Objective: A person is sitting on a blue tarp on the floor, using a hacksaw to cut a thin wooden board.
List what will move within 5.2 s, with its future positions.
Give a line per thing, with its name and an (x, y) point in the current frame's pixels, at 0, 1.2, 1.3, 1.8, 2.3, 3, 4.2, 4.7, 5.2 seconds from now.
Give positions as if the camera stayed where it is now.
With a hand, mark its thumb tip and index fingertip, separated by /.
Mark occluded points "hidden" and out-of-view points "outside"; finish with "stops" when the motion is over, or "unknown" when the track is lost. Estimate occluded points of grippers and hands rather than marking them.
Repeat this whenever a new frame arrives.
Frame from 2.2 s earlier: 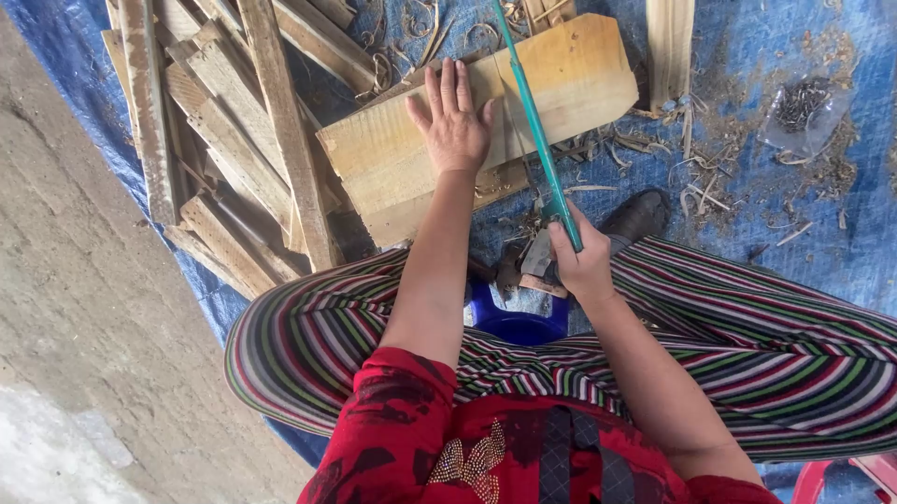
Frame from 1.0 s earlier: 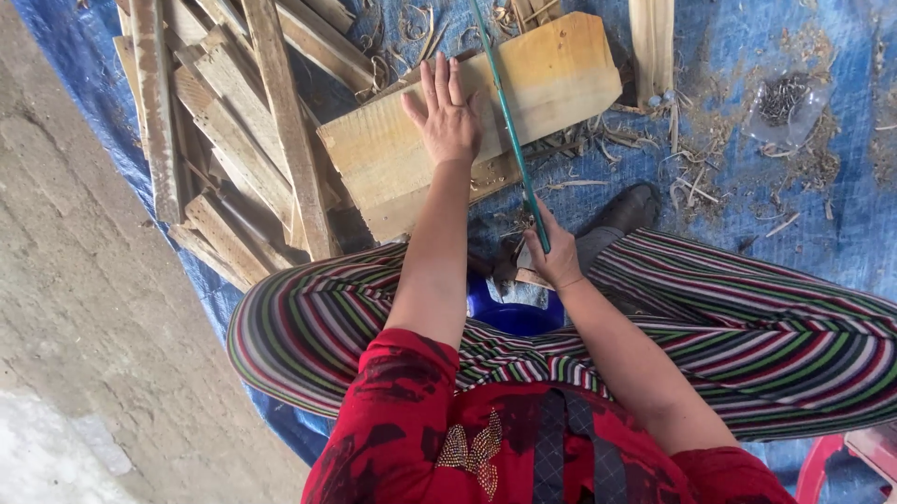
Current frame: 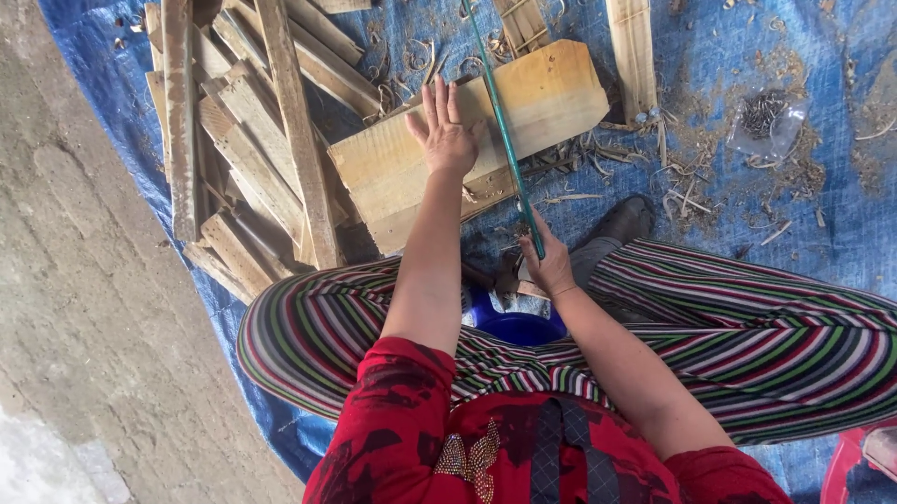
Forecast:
teal hacksaw: (506, 137) (632, 121) (646, 122) (562, 135) (521, 149) (527, 157) (516, 147) (516, 146) (520, 139)
thin pale wooden board with clipped corners: (471, 132) (463, 116) (470, 107) (481, 134) (469, 145) (472, 140) (471, 135) stops
left hand: (482, 123)/(451, 82) (466, 106)/(459, 104) (454, 108)/(458, 104) (505, 175)/(498, 135) (468, 134)/(440, 105) (471, 131)/(443, 103) stops
right hand: (520, 238)/(531, 205) (618, 223)/(614, 189) (628, 219)/(619, 196) (576, 232)/(577, 212) (545, 244)/(551, 217) (551, 247)/(556, 220) (537, 237)/(546, 210) (539, 238)/(549, 210) (545, 228)/(550, 206)

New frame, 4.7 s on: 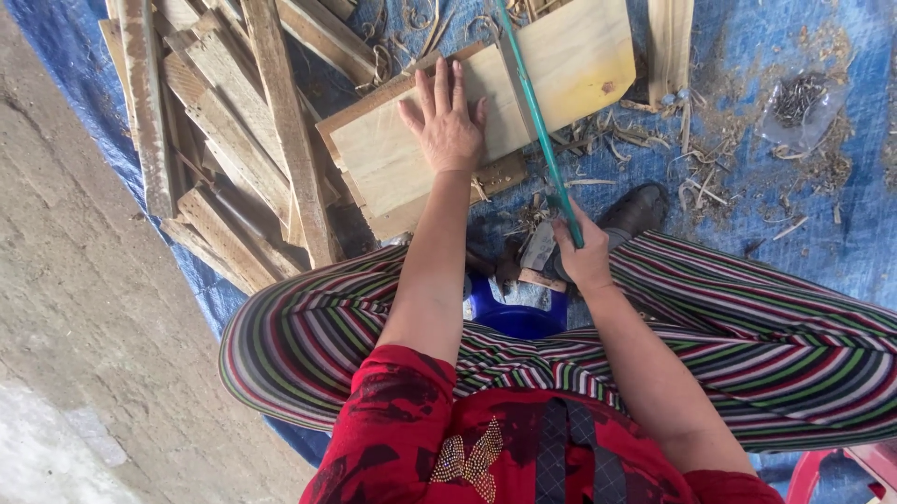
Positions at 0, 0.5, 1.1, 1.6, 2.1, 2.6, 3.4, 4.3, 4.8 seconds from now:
teal hacksaw: (537, 123) (544, 119) (545, 118) (541, 129) (528, 101) (526, 108) (518, 88) (520, 104) (514, 123)
left hand: (484, 99)/(455, 63) (484, 97)/(453, 61) (484, 97)/(452, 63) (482, 96)/(449, 63) (483, 99)/(451, 62) (480, 96)/(449, 63) (485, 101)/(453, 66) (490, 86)/(470, 50) (482, 94)/(461, 58)
right hand: (555, 227)/(568, 196) (565, 221)/(572, 196) (567, 226)/(576, 200) (570, 239)/(577, 209) (554, 203)/(562, 176) (555, 209)/(563, 184) (547, 179)/(556, 157) (544, 198)/(554, 168) (544, 221)/(550, 189)

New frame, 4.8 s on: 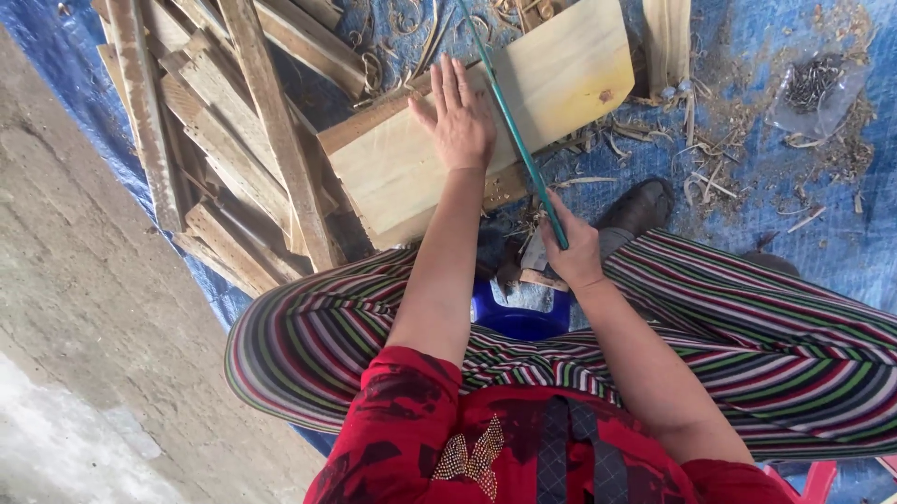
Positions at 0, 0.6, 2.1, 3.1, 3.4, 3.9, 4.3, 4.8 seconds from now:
teal hacksaw: (510, 126) (530, 145) (493, 66) (521, 119) (502, 86) (520, 102) (506, 118) (522, 130)
left hand: (478, 97)/(456, 61) (477, 94)/(458, 62) (473, 105)/(456, 74) (474, 104)/(457, 66) (480, 104)/(460, 72) (482, 91)/(462, 65) (464, 99)/(437, 65) (466, 102)/(441, 69)
right hand: (545, 223)/(549, 191) (562, 252)/(570, 218) (552, 178)/(544, 161) (590, 246)/(590, 224) (545, 183)/(544, 161) (583, 209)/(585, 196) (561, 238)/(560, 216) (572, 243)/(562, 219)

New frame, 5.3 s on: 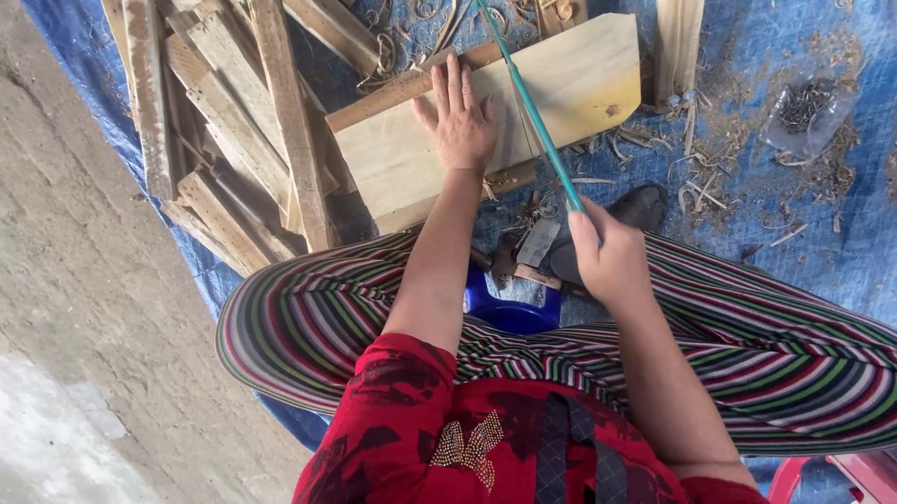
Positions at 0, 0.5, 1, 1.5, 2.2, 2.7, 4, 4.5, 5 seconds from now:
teal hacksaw: (531, 112) (542, 130) (536, 110) (534, 116) (563, 130) (549, 114) (551, 132) (541, 105) (533, 83)
thin pale wooden board with clipped corners: (489, 118) (493, 119) (492, 118) (487, 108) (506, 127) (499, 109) stops
left hand: (491, 96)/(464, 66) (494, 99)/(466, 68) (489, 100)/(466, 68) (485, 97)/(455, 65) (497, 71)/(463, 48) (492, 84)/(455, 52) (495, 89)/(456, 57) (498, 94)/(461, 61) (504, 98)/(469, 62)
right hand: (577, 220)/(577, 199) (583, 256)/(583, 229) (570, 233)/(572, 210) (578, 233)/(579, 209) (609, 246)/(600, 225) (588, 237)/(585, 211) (576, 246)/(593, 200) (566, 217)/(582, 174) (554, 177)/(568, 147)

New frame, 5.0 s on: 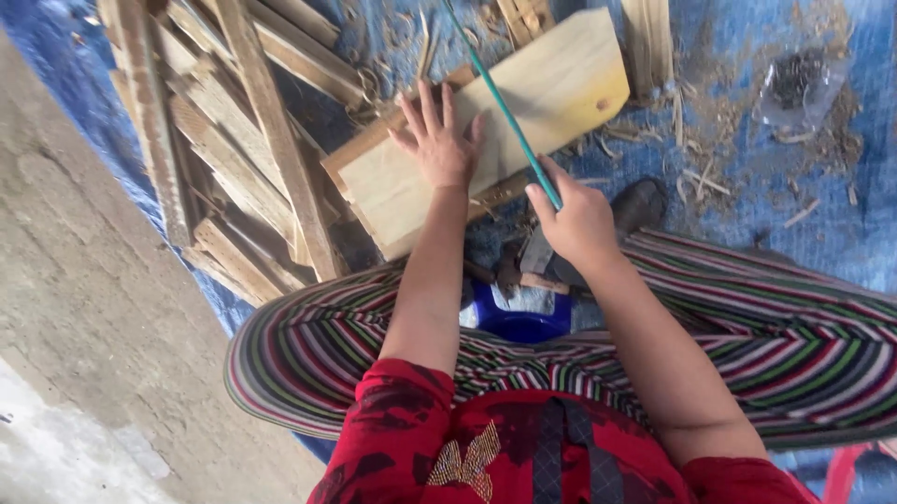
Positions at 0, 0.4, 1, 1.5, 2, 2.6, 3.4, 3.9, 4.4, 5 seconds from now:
teal hacksaw: (500, 101) (523, 136) (511, 103) (543, 161) (544, 167) (534, 167) (533, 167) (528, 158) (527, 152) (519, 136)
thin pale wooden board with clipped corners: (485, 129) (486, 126) (487, 129) (485, 125) (478, 132) (467, 137) (477, 125) (478, 126) (476, 130) (476, 122)
right hand: (533, 190)/(544, 158) (568, 248)/(578, 209) (544, 206)/(554, 176) (585, 269)/(592, 234) (581, 263)/(583, 231) (568, 263)/(574, 231) (565, 277)/(574, 244) (562, 276)/(575, 247) (568, 251)/(576, 224) (566, 243)/(573, 212)

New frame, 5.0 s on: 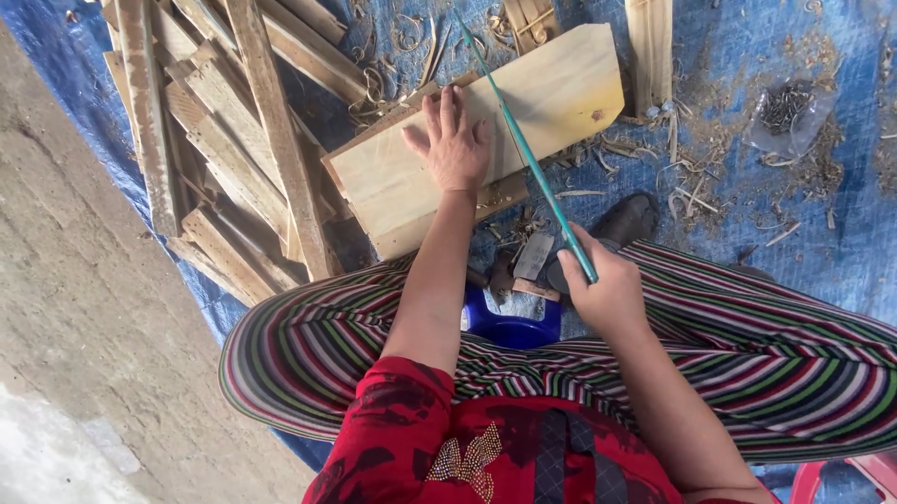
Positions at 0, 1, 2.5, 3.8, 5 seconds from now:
teal hacksaw: (524, 150) (545, 195) (526, 151) (538, 173) (506, 127)
thin pale wooden board with clipped corners: (478, 133) (478, 134) (484, 141) (590, 341) (463, 113)
left hand: (485, 123)/(456, 90) (478, 125)/(457, 93) (482, 129)/(464, 101) (647, 364)/(705, 267) (475, 98)/(460, 65)
right hand: (565, 257)/(573, 227) (578, 300)/(586, 269) (560, 259)/(569, 233) (554, 253)/(560, 223) (538, 229)/(549, 198)

